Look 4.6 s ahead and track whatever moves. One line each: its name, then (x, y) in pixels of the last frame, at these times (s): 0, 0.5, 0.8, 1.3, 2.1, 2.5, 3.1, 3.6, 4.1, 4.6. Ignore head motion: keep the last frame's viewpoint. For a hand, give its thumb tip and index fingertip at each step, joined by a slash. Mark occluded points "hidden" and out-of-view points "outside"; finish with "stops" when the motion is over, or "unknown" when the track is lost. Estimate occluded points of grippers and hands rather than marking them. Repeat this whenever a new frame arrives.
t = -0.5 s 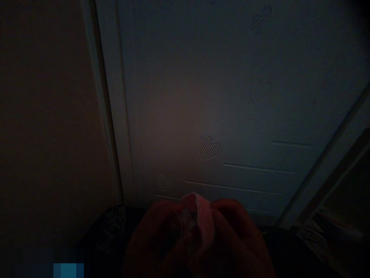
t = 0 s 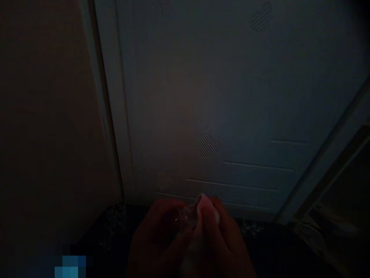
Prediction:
small clear glass: (185, 219) (179, 216) (176, 212) (175, 214) (177, 221) (180, 225) (165, 213) (172, 213) (180, 213) (188, 214)
pink and white striped cloth: (199, 232) (194, 233) (191, 231) (188, 239) (188, 250) (187, 262) (189, 230) (186, 233) (188, 230) (191, 232)
left hand: (191, 221)/(187, 213) (182, 217)/(180, 206) (178, 213)/(176, 202) (177, 215)/(177, 205) (188, 228)/(185, 216) (185, 229)/(186, 212) (169, 215)/(171, 206) (177, 218)/(166, 207) (179, 215)/(180, 212) (186, 213)/(191, 207)
right hand: (200, 201)/(188, 219) (192, 215)/(186, 224) (191, 208)/(186, 233) (187, 215)/(186, 243) (177, 228)/(172, 251) (175, 230)/(163, 235) (190, 221)/(186, 205) (180, 227)/(175, 217) (188, 216)/(179, 212) (196, 209)/(184, 218)

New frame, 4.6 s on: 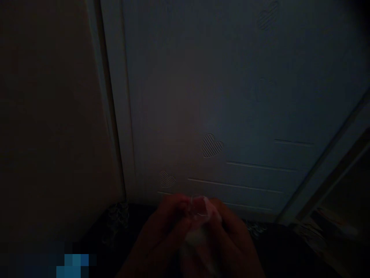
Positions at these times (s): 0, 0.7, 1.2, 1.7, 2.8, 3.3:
small clear glass: (195, 214) (185, 213) (193, 210) (189, 206) (192, 214) (187, 216)
pink and white striped cloth: (198, 232) (200, 228) (206, 226) (198, 222) (202, 236) (199, 237)
left hand: (193, 214)/(198, 207) (186, 216)/(186, 202) (184, 215)/(184, 214) (178, 217)/(184, 223) (188, 224)/(187, 208) (181, 216)/(184, 202)
right hand: (202, 209)/(190, 218) (212, 204)/(193, 195) (223, 205)/(203, 194) (211, 204)/(199, 198) (211, 197)/(200, 212) (204, 215)/(199, 213)

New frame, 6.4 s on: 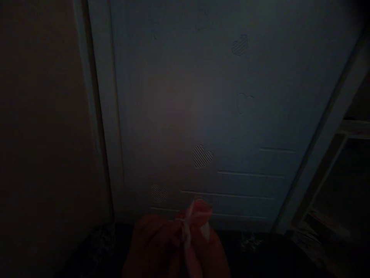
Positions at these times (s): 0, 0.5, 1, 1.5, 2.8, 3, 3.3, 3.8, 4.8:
pink and white striped cloth: (194, 232) (189, 230) (189, 234) (177, 239) (169, 230) (170, 229) (174, 230) (177, 235) (179, 239)
left hand: (175, 242)/(181, 230) (159, 226)/(159, 235) (166, 237)/(170, 246) (174, 228)/(176, 222) (169, 220)/(164, 212) (170, 212)/(169, 212) (171, 217)/(170, 210) (176, 230)/(174, 220) (147, 208)/(148, 203)

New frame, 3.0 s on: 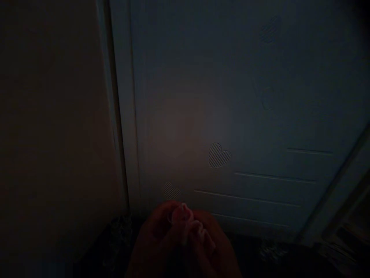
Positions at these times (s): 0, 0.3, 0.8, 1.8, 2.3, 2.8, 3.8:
small clear glass: hidden hidden hidden (171, 217) (180, 223) (198, 229) (208, 244)
pink and white striped cloth: (189, 229) (192, 229) (195, 235) (198, 240) (201, 253) (219, 265) outside
left hand: (189, 212)/(186, 211) (190, 216)/(187, 209) (195, 231)/(192, 220) (166, 205)/(165, 200) (175, 209)/(176, 205) (193, 229)/(187, 212) (207, 249)/(200, 223)
right hand: (192, 225)/(178, 223) (185, 234)/(183, 219) (185, 236)/(180, 240) (187, 248)/(178, 227) (184, 270)/(189, 247) (212, 237)/(212, 246) (240, 247)/(210, 261)

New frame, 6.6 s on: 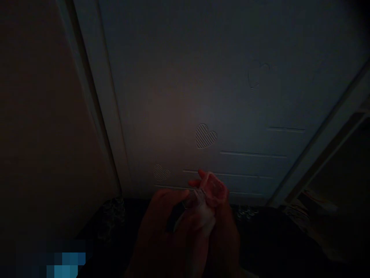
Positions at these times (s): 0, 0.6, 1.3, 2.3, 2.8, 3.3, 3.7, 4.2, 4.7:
small clear glass: (195, 201) (198, 190) (202, 196) (185, 184) (191, 184) (211, 192) (175, 197) (196, 211) (190, 212)
pink and white striped cloth: (203, 220) (197, 218) (202, 223) (192, 216) (192, 206) (210, 202) (187, 226) (202, 218) (202, 207)
left hand: (187, 212)/(187, 201) (183, 206)/(185, 194) (191, 213)/(190, 198) (183, 201)/(179, 191) (176, 203)/(180, 188) (193, 219)/(205, 209) (167, 196)/(171, 181) (186, 199)/(180, 221) (198, 213)/(192, 225)

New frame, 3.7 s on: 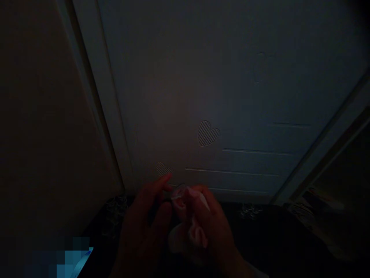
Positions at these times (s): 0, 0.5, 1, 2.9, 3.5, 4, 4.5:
small clear glass: (177, 195) (199, 209) (192, 210) (208, 202) hidden hidden hidden
pink and white striped cloth: (190, 224) (205, 216) (204, 205) (211, 214) (204, 205) (188, 219) (184, 200)
left hand: (169, 194)/(173, 179) (189, 197)/(183, 219) (200, 211)/(195, 223) (204, 222)/(200, 232) (212, 219)/(200, 224) unknown
right hand: (191, 191)/(182, 203) (209, 186)/(188, 206) (207, 182)/(197, 200) (214, 175)/(198, 203) (203, 180)/(193, 193) (211, 175)/(206, 181) (212, 173)/(213, 173)

